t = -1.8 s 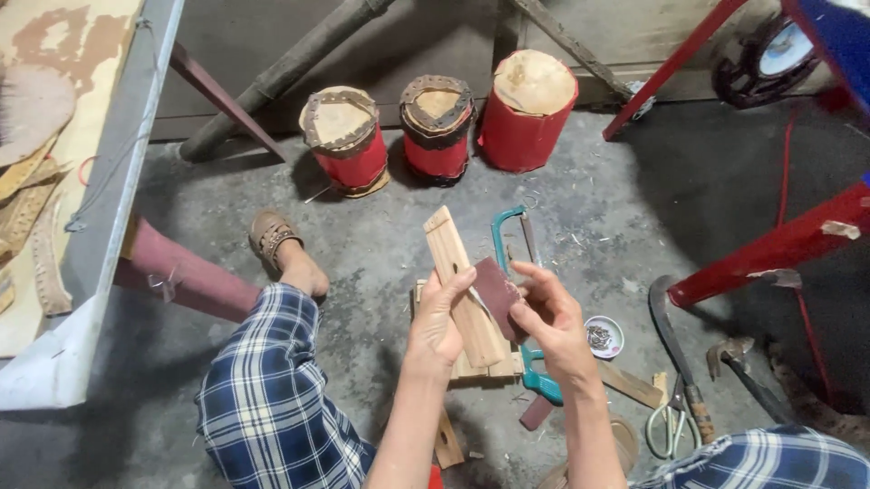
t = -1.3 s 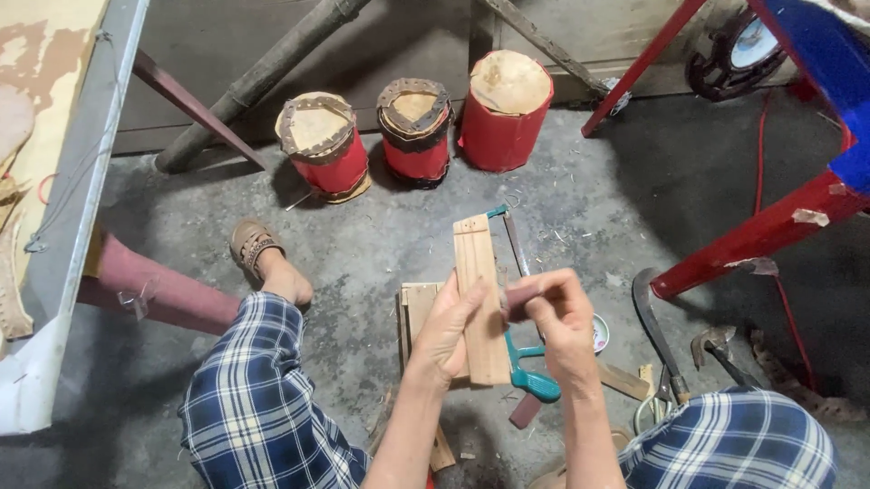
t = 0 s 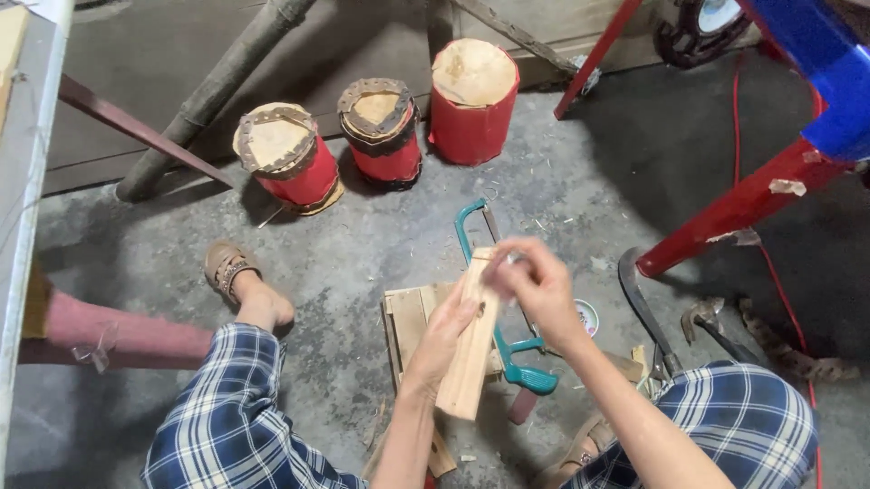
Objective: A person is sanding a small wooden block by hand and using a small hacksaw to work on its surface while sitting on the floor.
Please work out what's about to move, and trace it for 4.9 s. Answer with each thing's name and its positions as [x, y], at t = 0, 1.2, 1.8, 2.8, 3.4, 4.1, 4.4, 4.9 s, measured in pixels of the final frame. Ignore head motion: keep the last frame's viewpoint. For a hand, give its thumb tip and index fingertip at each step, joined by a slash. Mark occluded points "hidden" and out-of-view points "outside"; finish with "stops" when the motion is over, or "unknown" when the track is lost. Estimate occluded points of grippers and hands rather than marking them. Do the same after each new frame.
narrow wooden block with a knot: [470, 336] [456, 300] [456, 301] [450, 300] [457, 307] [474, 313] [488, 321] [489, 326]
folded maroon sandpaper: [499, 276] [497, 304] [492, 299] [477, 355] [481, 342] [494, 288] [511, 251] [512, 244]
left hand: [471, 300]/[473, 270] [489, 297]/[422, 242] [477, 293]/[428, 244] [441, 277]/[423, 256] [448, 277]/[432, 257] [471, 284]/[454, 259] [487, 291]/[474, 262] [489, 295]/[478, 266]
right hand: [496, 265]/[495, 246] [500, 279]/[493, 271] [491, 303]/[487, 270] [474, 357]/[475, 326] [475, 347]/[472, 324] [485, 292]/[492, 272] [508, 251]/[518, 235] [511, 243]/[521, 226]

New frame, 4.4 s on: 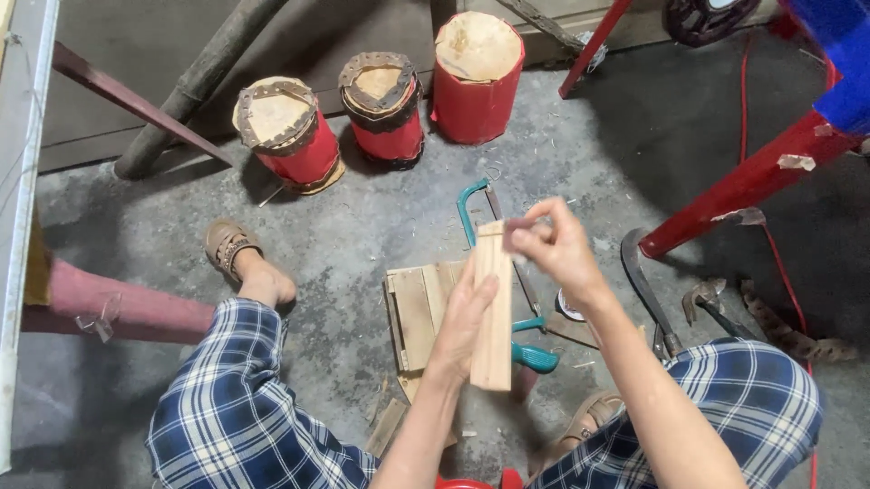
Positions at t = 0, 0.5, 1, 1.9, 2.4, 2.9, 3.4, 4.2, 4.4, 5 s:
folded maroon sandpaper: [517, 235] [518, 228] [518, 229] [550, 206] [521, 230] [518, 230] [519, 229] [515, 239] [504, 249] [511, 241]
left hand: [492, 275]/[479, 247] [494, 279]/[483, 251] [494, 276]/[482, 246] [491, 277]/[487, 250] [488, 274]/[504, 256] [487, 258]/[511, 297] [468, 251]/[508, 303] [471, 255]/[507, 299] [473, 258]/[507, 300] [479, 256]/[510, 300]
right hand: [513, 235]/[524, 218] [517, 226]/[527, 209] [515, 229]/[525, 212] [553, 202]/[566, 196] [519, 222]/[527, 209] [515, 223]/[523, 208] [513, 225]/[523, 209] [516, 223]/[526, 215] [501, 239]/[509, 230] [516, 226]/[524, 221]

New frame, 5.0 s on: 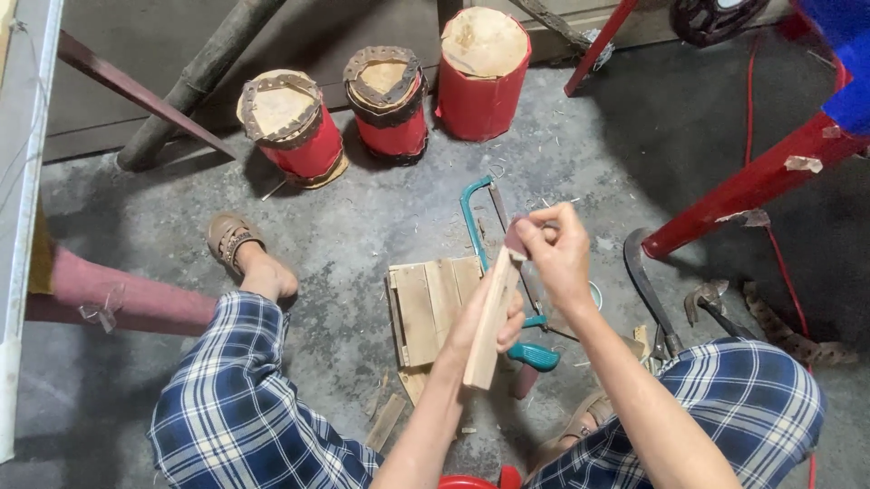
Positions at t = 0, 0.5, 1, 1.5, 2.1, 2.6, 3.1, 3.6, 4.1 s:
folded maroon sandpaper: [517, 238] [520, 242] [516, 242] [523, 233] [510, 242] [506, 245] [496, 265] [485, 286] [560, 221]
left hand: [485, 252]/[515, 297] [488, 253]/[514, 304] [485, 251]/[513, 301] [490, 250]/[514, 297] [483, 251]/[509, 294] [479, 248]/[508, 296] [475, 254]/[503, 293] [473, 260]/[497, 284] [478, 262]/[523, 294]
right hand: [523, 223]/[531, 218] [517, 228]/[517, 220] [513, 228]/[512, 220] [515, 223]/[515, 215] [509, 229]/[511, 223] [509, 234]/[511, 224] [494, 251]/[505, 244] [480, 275]/[495, 264] [564, 205]/[571, 205]

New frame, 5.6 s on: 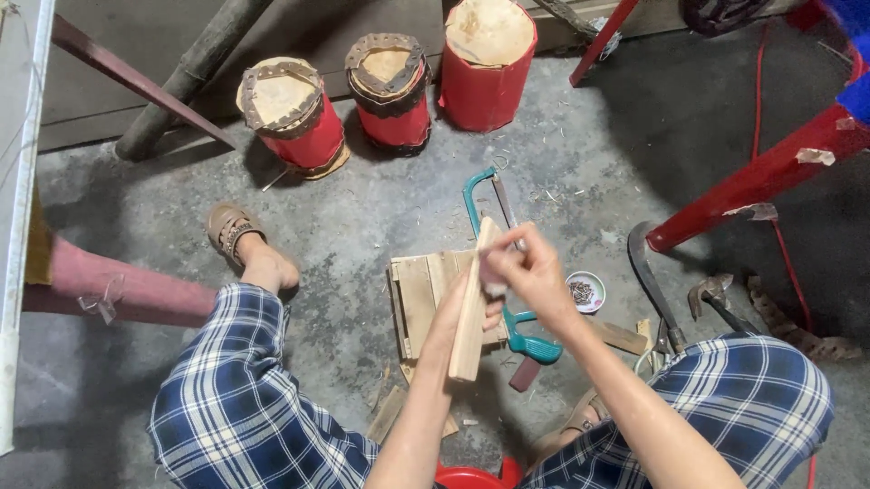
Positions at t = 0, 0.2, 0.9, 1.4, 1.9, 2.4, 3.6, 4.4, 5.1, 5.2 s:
folded maroon sandpaper: [493, 269] [489, 269] [469, 336] [476, 321] [481, 297] [462, 343] [469, 305] [472, 300] [489, 268] [477, 288]
left hand: [471, 254]/[489, 268] [484, 266]/[495, 276] [471, 272]/[488, 276] [463, 271]/[484, 282] [456, 268]/[481, 286] [448, 242]/[486, 273] [460, 257]/[482, 263] [459, 271]/[483, 272] [472, 265]/[487, 265] [474, 260]/[493, 265]
right hand: [489, 252]/[496, 243] [487, 254]/[488, 243] [456, 323]/[458, 309] [462, 313]/[470, 305] [469, 293]/[481, 282] [450, 340]/[451, 316] [457, 310]/[467, 287] [459, 305]/[471, 283] [471, 266]/[478, 252] [464, 289]/[472, 268]

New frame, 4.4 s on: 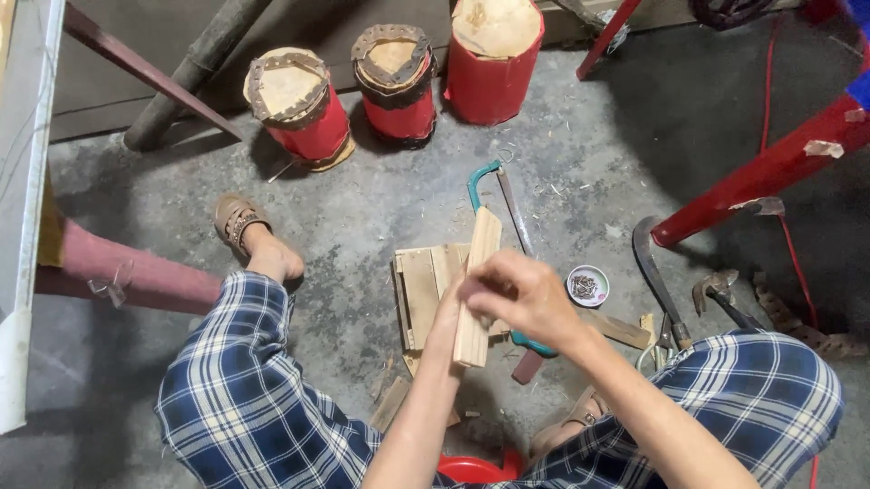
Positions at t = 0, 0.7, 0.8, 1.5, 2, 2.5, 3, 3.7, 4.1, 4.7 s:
narrow wooden block with a knot: [477, 288] [483, 294] [479, 296] [492, 306] [498, 307] [495, 301] [498, 301] [485, 296] [478, 286] [469, 287]
folded maroon sandpaper: [476, 296] [494, 264] [482, 284] [521, 236] [527, 232] [529, 227] [530, 225] [558, 218] [547, 226] [490, 280]
left hand: [462, 267]/[487, 269] [476, 262]/[491, 262] [478, 257]/[497, 261] [493, 263]/[511, 253] [497, 266]/[508, 248] [497, 264]/[510, 248] [496, 264]/[511, 248] [455, 242]/[510, 261] [463, 246]/[484, 255] [456, 244]/[441, 231]
right hand: [463, 301]/[475, 279] [475, 262]/[483, 248] [468, 285]/[476, 264] [509, 230]/[515, 215] [517, 222]/[520, 219] [518, 219]/[524, 207] [522, 213]/[528, 206] [564, 203]/[568, 200] [554, 211]/[550, 207] [482, 276]/[485, 259]

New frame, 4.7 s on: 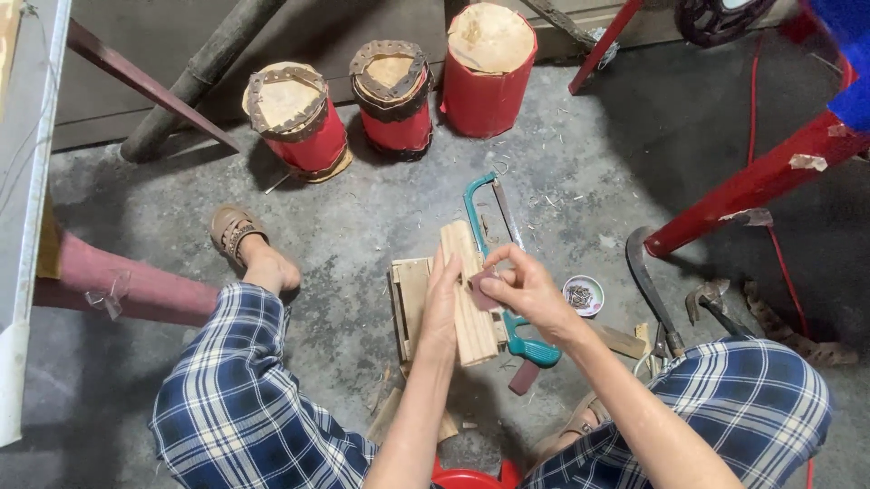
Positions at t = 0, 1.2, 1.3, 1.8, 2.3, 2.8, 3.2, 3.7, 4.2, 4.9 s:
narrow wooden block with a knot: [468, 293] [484, 304] [487, 303] [490, 308] stops
folded maroon sandpaper: [488, 287] [503, 269] [510, 262] [518, 243] [517, 242] [517, 242] [518, 238] [517, 242] [518, 240] [522, 247]
left hand: [454, 251]/[439, 238] [482, 260]/[466, 233] [486, 262]/[472, 233] [493, 271]/[479, 236] [495, 273]/[484, 242] [497, 272]/[483, 238] [498, 270]/[484, 235] [492, 265]/[480, 231] [490, 265]/[480, 230] [500, 270]/[487, 231]
right hand: [480, 282]/[483, 265] [500, 258]/[504, 248] [506, 254]/[513, 243] [514, 235]/[520, 225] [518, 232]/[515, 221] [518, 230]/[515, 226] [520, 227]/[518, 224] [513, 230]/[513, 227] [514, 228]/[510, 218] [513, 233]/[513, 224]

